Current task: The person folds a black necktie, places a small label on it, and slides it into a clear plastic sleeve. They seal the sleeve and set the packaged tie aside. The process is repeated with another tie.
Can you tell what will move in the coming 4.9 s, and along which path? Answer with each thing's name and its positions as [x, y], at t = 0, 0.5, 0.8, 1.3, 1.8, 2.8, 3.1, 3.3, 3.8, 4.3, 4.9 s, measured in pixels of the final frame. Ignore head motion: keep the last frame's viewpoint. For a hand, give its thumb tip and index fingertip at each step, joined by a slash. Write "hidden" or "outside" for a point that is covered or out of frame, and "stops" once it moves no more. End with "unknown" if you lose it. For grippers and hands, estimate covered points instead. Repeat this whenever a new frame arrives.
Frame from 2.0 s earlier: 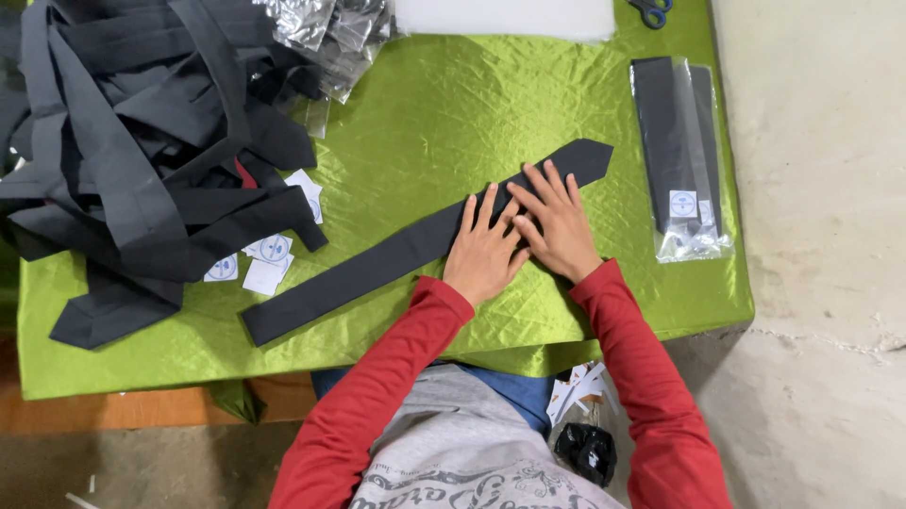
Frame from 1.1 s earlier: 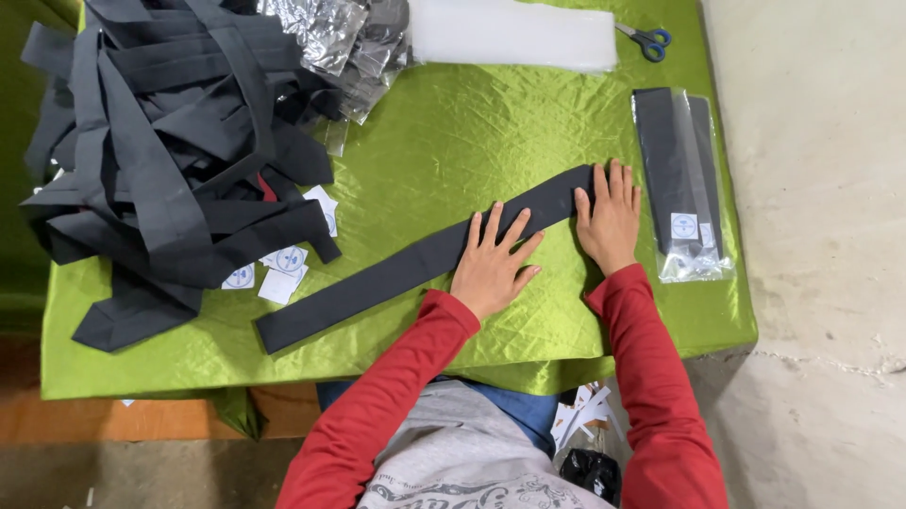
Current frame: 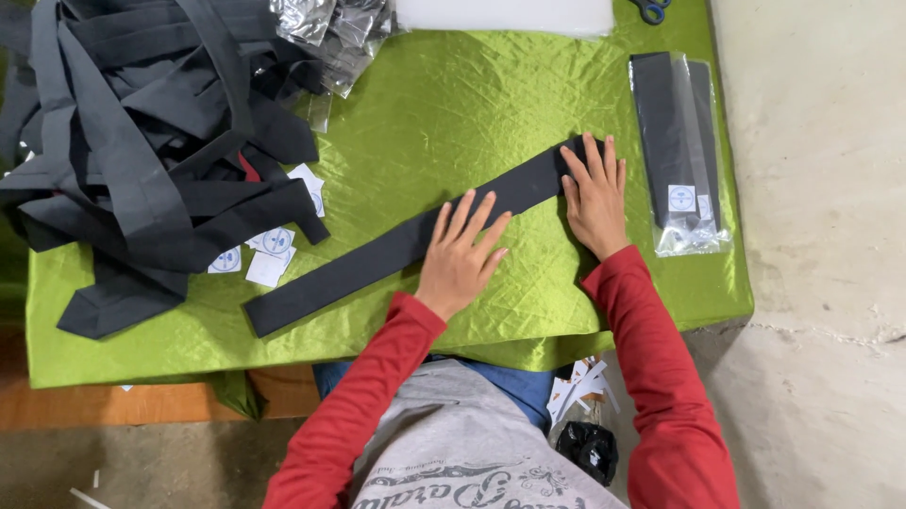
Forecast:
left hand: [501, 246]/[505, 211] [327, 289]/[301, 260] [302, 297]/[278, 270] [249, 323]/[276, 298] [370, 258]/[354, 231] [366, 258]/[358, 236] [371, 257]/[361, 235] [415, 254]/[406, 224] [523, 240]/[515, 193] stops
right hand: [566, 178]/[564, 147] [570, 170]/[567, 138] [575, 165]/[573, 141] [614, 175]/[594, 159] [565, 171]/[583, 145] [569, 170]/[564, 168] [574, 172]/[566, 165] [576, 173]/[567, 162] [546, 183]/[541, 164] [585, 171]/[602, 141] [573, 176]/[593, 145]

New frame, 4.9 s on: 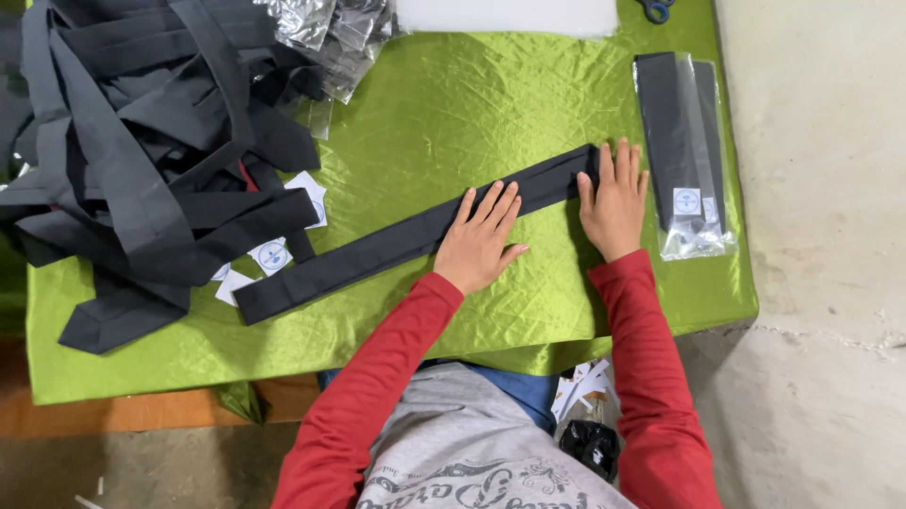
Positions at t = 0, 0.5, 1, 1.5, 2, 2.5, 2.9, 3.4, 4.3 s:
black necktie: [425, 233] [422, 233] [418, 238] [423, 237] [428, 232] [428, 230] [425, 228] [427, 229] [477, 218]
left hand: [527, 248]/[519, 200] [474, 260]/[458, 214] [311, 331]/[252, 303] [497, 252]/[489, 203] [321, 323]/[280, 288] [400, 273]/[374, 234] [401, 275]/[374, 232] [254, 309]/[216, 292] [465, 285]/[423, 220]
right hand: [575, 180]/[595, 148] [533, 202]/[537, 168] [531, 206]/[536, 171] [531, 206]/[535, 170] [530, 204]/[535, 170] [533, 204]/[538, 167] [533, 201]/[539, 164] [554, 179]/[565, 148] [441, 260]/[445, 248]

